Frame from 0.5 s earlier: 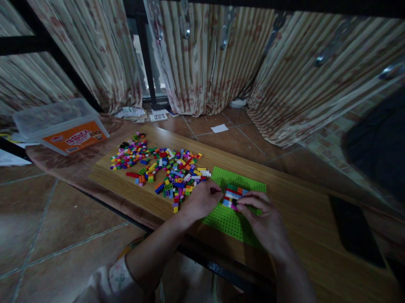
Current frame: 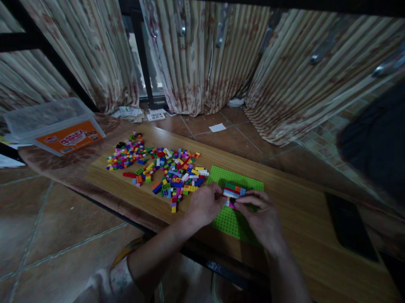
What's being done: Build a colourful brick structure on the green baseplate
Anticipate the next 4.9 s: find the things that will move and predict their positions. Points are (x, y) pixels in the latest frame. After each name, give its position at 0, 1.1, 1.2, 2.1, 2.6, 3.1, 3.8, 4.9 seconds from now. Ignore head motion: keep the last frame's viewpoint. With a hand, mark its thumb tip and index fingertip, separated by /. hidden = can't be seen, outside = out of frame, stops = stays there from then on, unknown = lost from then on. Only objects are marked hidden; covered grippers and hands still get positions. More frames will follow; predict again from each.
left hand: (223, 198)/(223, 198) (229, 198)/(222, 195) (228, 197)/(222, 194) (234, 201)/(222, 194) (217, 182)/(216, 184) (155, 156)/(157, 157) (137, 156)/(134, 154) (131, 155)/(129, 154)
right hand: (236, 202)/(236, 202) (235, 201)/(235, 203) (237, 201)/(236, 203) (249, 192)/(248, 195) (243, 189)/(243, 190) (182, 206)/(175, 203) (182, 205)/(175, 205) (184, 197)/(178, 195)

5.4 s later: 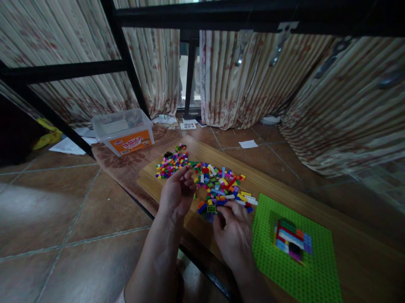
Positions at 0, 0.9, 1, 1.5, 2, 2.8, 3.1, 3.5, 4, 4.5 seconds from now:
small white brick: hidden (321, 240) (317, 246) (302, 243) hidden hidden hidden hidden hidden hidden
left hand: (190, 168)/(188, 167) (275, 220)/(274, 224) (288, 237)/(291, 243) (291, 248)/(300, 247) (292, 254)/(301, 245) (289, 254)/(294, 247) (288, 255)/(293, 246) (286, 248)/(290, 243) (238, 195)/(242, 192) (236, 193)/(240, 193)
right hand: (219, 214)/(215, 212) (325, 241)/(320, 235) (322, 246)/(316, 238) (312, 251)/(305, 233) (313, 252)/(301, 227) (309, 241)/(309, 234) (300, 240)/(298, 233) (299, 242)/(298, 237) (301, 242)/(299, 239) (300, 240)/(300, 235)

